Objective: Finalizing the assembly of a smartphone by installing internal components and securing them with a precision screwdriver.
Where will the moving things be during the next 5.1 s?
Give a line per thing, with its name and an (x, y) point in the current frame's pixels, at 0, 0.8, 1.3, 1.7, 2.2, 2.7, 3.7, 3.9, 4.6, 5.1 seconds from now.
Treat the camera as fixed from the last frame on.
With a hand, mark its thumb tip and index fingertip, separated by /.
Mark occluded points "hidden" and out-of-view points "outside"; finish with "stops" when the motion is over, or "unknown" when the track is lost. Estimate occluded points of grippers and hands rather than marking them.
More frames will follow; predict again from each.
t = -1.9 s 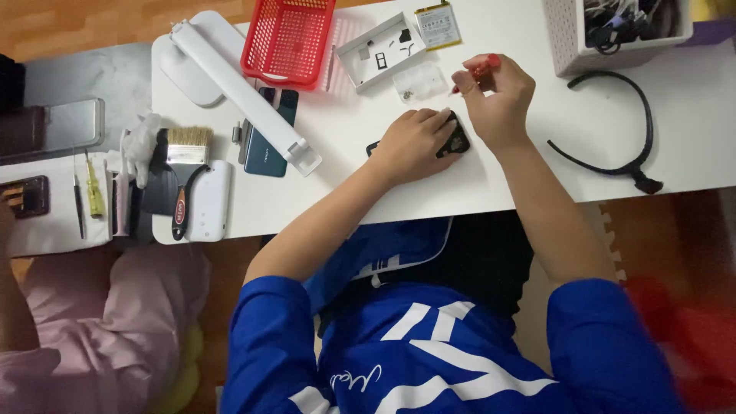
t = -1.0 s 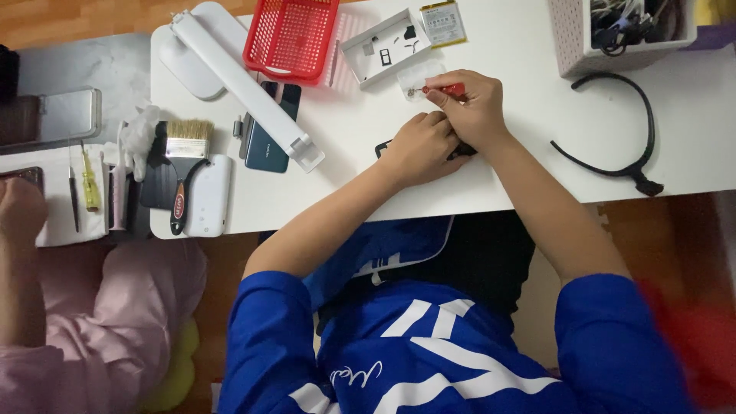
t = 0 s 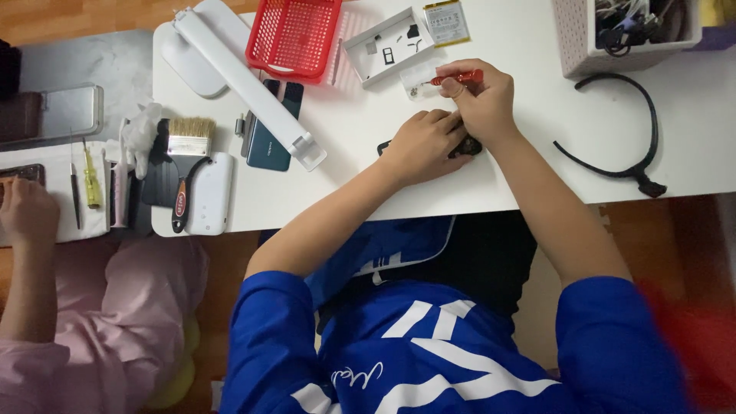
red precision screwdriver: (455, 78) (455, 76) (455, 78) (459, 73) (455, 76) (459, 75) (484, 77) stops
opened black smartphone chassis: (429, 146) (430, 144) (431, 144) (430, 144) (431, 145) (430, 145) (403, 124) stops
left hand: (466, 154)/(462, 130) (467, 153)/(465, 129) (471, 153)/(462, 133) (468, 153)/(466, 127) (469, 153)/(462, 132) (468, 154)/(466, 126) (437, 128)/(419, 119) (438, 128)/(419, 118) (439, 127)/(424, 114) (440, 128)/(428, 113)
right hand: (441, 83)/(444, 71) (440, 80)/(442, 69) (439, 81)/(440, 69) (445, 76)/(446, 64) (441, 79)/(442, 67) (445, 76)/(447, 64) (486, 71)/(495, 38) (482, 73)/(492, 41) stops

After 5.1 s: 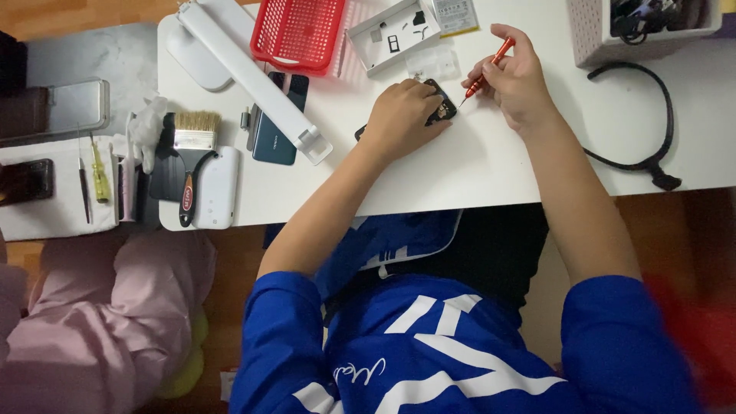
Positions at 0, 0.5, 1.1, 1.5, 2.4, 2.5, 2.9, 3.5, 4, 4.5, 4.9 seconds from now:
red precision screwdriver: (489, 69) (488, 68) (487, 68) (488, 66) (490, 68) (490, 68) (490, 68) (486, 68) (466, 91) (468, 81) (463, 86)
left hand: (445, 121)/(433, 106) (448, 125)/(448, 105) (451, 128)/(449, 113) (449, 126)/(447, 112) (445, 126)/(441, 115) stops
right hand: (485, 66)/(495, 27) (484, 65)/(492, 27) (483, 64)/(491, 28) (486, 63)/(494, 27) (483, 62)/(496, 21) (484, 65)/(495, 22) (483, 64)/(495, 24) (479, 68)/(488, 27) (454, 83)/(454, 59) (455, 76)/(458, 39) (464, 75)/(460, 41)

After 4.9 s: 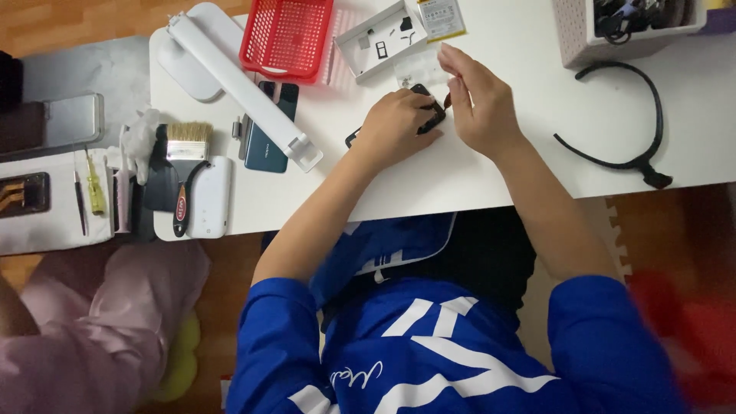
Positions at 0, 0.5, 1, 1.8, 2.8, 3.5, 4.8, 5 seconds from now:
red precision screwdriver: (452, 92) (451, 81) (455, 87) (465, 70) (425, 67) (440, 68) (428, 73) (428, 73)
left hand: (433, 133)/(431, 118) (431, 133)/(428, 119) (432, 132)/(430, 121) (426, 138)/(401, 129) (424, 134)/(402, 128) (409, 147)/(381, 118) (407, 145)/(369, 116) (407, 146)/(369, 116)
right hand: (452, 81)/(447, 48) (446, 87)/(446, 38) (443, 89)/(441, 52) (446, 71)/(464, 27) (415, 63)/(419, 28) (433, 61)/(456, 21) (420, 66)/(437, 30) (419, 66)/(437, 30)

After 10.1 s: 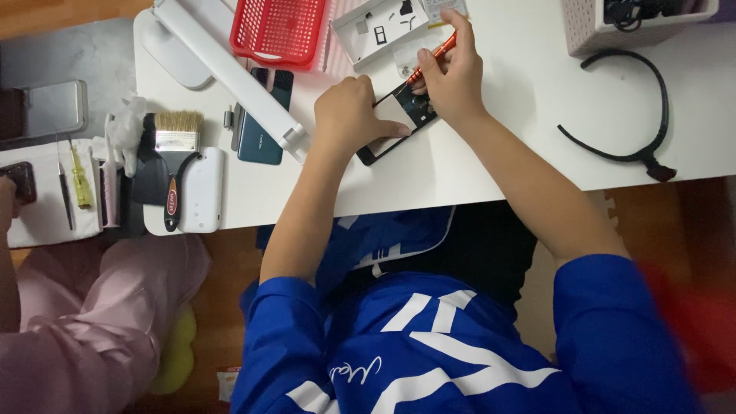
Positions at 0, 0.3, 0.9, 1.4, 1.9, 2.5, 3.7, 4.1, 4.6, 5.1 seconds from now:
red precision screwdriver: (431, 61) (431, 61) (432, 62) (434, 62) (435, 62) (434, 64) (410, 73) (408, 80) (413, 79) (409, 74)
right hand: (425, 53)/(441, 13) (425, 51)/(443, 12) (425, 52)/(442, 13) (429, 53)/(443, 15) (430, 54)/(440, 16) (429, 55)/(438, 17) (406, 74)/(398, 32) (400, 75)/(391, 45) (398, 77)/(394, 43) (404, 79)/(393, 35)

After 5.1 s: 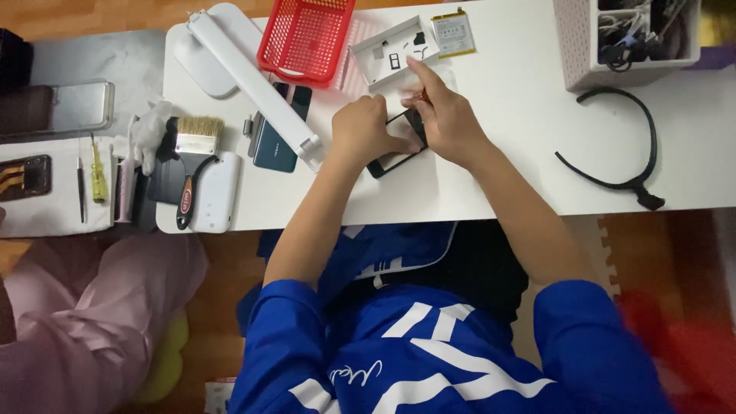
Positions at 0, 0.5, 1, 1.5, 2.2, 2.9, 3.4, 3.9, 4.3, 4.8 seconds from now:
red precision screwdriver: (421, 97) (429, 102) (438, 93) (440, 81) (440, 81) (447, 77) (452, 75) (466, 72) stops
left hand: (416, 151)/(380, 127) (418, 152)/(380, 126) (418, 154)/(380, 127) (416, 154)/(382, 126) (418, 156)/(381, 127) (417, 156)/(380, 127) (415, 157)/(379, 127) (416, 110)/(409, 87) (428, 103)/(421, 94) (425, 101)/(421, 95)
right hand: (415, 101)/(409, 62) (413, 106)/(411, 72) (424, 95)/(432, 59) (433, 76)/(441, 57) (431, 78)/(439, 57) (443, 70)/(452, 49) (450, 66)/(464, 46) (471, 56)/(488, 32) stops

